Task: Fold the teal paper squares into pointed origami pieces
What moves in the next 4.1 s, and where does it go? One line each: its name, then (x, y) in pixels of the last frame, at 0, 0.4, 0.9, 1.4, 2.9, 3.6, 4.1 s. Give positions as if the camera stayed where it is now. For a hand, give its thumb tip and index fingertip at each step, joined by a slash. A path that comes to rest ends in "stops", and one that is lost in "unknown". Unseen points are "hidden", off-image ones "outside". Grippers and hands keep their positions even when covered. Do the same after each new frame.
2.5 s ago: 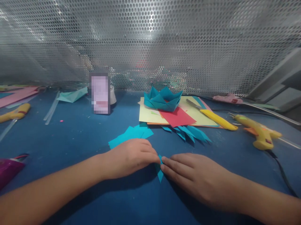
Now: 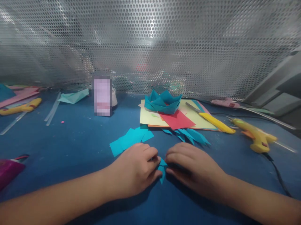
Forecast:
small teal folded paper piece: (162, 169) (163, 168) (164, 170) (166, 169) (169, 164) stops
left hand: (163, 170)/(158, 166) (166, 169)/(153, 169) (160, 165)/(160, 164) (162, 165)/(165, 159) (162, 161)/(169, 165) (162, 165)/(167, 166) (162, 166)/(165, 165)
right hand: (170, 167)/(166, 165) (171, 164)/(164, 163) (169, 174)/(163, 163) (169, 171)/(172, 163) (173, 156)/(166, 158) (171, 156)/(169, 160) (174, 160)/(170, 162)

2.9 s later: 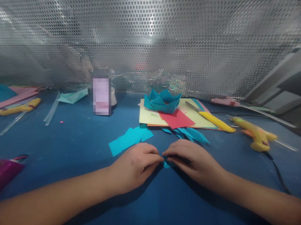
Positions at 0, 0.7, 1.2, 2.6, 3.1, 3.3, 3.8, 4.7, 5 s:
left hand: (159, 161)/(166, 165) (160, 166)/(165, 166) (159, 166)/(162, 166) (161, 164)/(164, 164) (160, 164)/(163, 165) (161, 165)/(161, 167) (161, 167)/(161, 168) (161, 165)/(165, 164) (161, 165)/(164, 166)
right hand: (170, 156)/(164, 158) (168, 156)/(166, 160) (171, 160)/(168, 162) (179, 167)/(168, 163) (178, 168)/(169, 164) (177, 165)/(168, 163) (176, 164)/(167, 161) (179, 168)/(167, 163) (175, 165)/(174, 165)

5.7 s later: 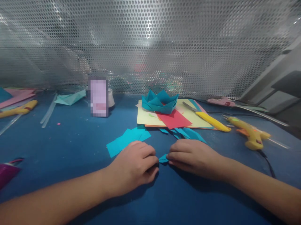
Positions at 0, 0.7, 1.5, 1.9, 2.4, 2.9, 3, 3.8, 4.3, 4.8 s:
left hand: (157, 165)/(158, 165) (149, 165)/(164, 170) (150, 165)/(162, 173) (152, 166)/(166, 172) (149, 168)/(167, 172) (161, 172)/(164, 170) (161, 171)/(163, 167) (166, 158)/(158, 146) (167, 155)/(160, 150) (168, 155)/(159, 152)
right hand: (172, 162)/(168, 160) (170, 166)/(167, 168) (169, 161)/(170, 164) (168, 162)/(171, 164) (170, 161)/(169, 161) (169, 162)/(165, 160) (170, 164)/(167, 162) (160, 155)/(164, 154) (164, 157)/(163, 154) (166, 155)/(165, 155)

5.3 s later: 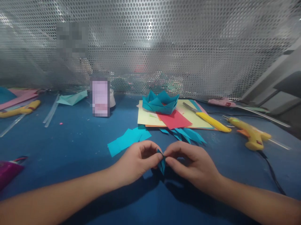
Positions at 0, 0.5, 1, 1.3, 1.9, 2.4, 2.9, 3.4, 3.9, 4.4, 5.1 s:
small teal folded paper piece: (162, 162) (161, 163) (164, 163) (163, 164) (159, 169) (164, 156) (163, 159) (163, 162) (169, 171) (163, 161) (162, 163)
left hand: (169, 157)/(161, 155) (167, 156)/(158, 156) (168, 158)/(158, 156) (167, 158)/(157, 157) (166, 160)/(155, 161) (167, 152)/(160, 156) (167, 153)/(160, 157) (164, 160)/(159, 162) (167, 168)/(162, 174) (164, 159)/(157, 163) (164, 153)/(155, 157)
right hand: (166, 158)/(166, 160) (160, 160)/(165, 160) (159, 162)/(166, 160) (159, 160)/(166, 162) (158, 163)/(164, 168) (161, 153)/(167, 156) (162, 157)/(168, 158) (159, 159)/(164, 156) (162, 158)/(169, 164) (160, 155)/(166, 160) (161, 156)/(166, 164)

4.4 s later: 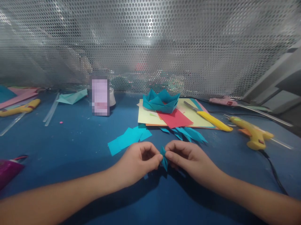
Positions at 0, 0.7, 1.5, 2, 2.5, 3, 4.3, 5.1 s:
left hand: (165, 158)/(158, 162) (166, 152)/(156, 156) (156, 168)/(165, 168) (160, 166)/(163, 169) (161, 165)/(164, 166) (160, 166)/(163, 165) (160, 166)/(161, 163) (158, 163)/(160, 165)
right hand: (161, 153)/(168, 159) (162, 155)/(167, 163) (169, 162)/(170, 165) (170, 161)/(169, 165) (171, 160)/(170, 164) (169, 159)/(170, 168) (174, 169)/(169, 171) (177, 170)/(176, 174)

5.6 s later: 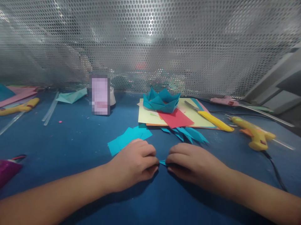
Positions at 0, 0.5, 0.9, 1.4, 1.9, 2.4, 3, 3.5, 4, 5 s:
small teal folded paper piece: (163, 162) (166, 163) (166, 162) (166, 162) (166, 162) (166, 162) (167, 163) (169, 162) (170, 163) (171, 157)
left hand: (159, 164)/(159, 165) (155, 165)/(166, 169) (154, 165)/(165, 170) (164, 167)/(164, 168) (164, 166)/(165, 168) (163, 166)/(162, 166) (162, 165)/(163, 166) (160, 164)/(167, 169) (165, 173)/(169, 174) (162, 161)/(161, 167)
right hand: (169, 165)/(169, 167) (171, 162)/(168, 167) (171, 160)/(172, 165) (171, 162)/(173, 165) (172, 162)/(172, 163) (171, 163)/(172, 163) (171, 161)/(167, 161) stops

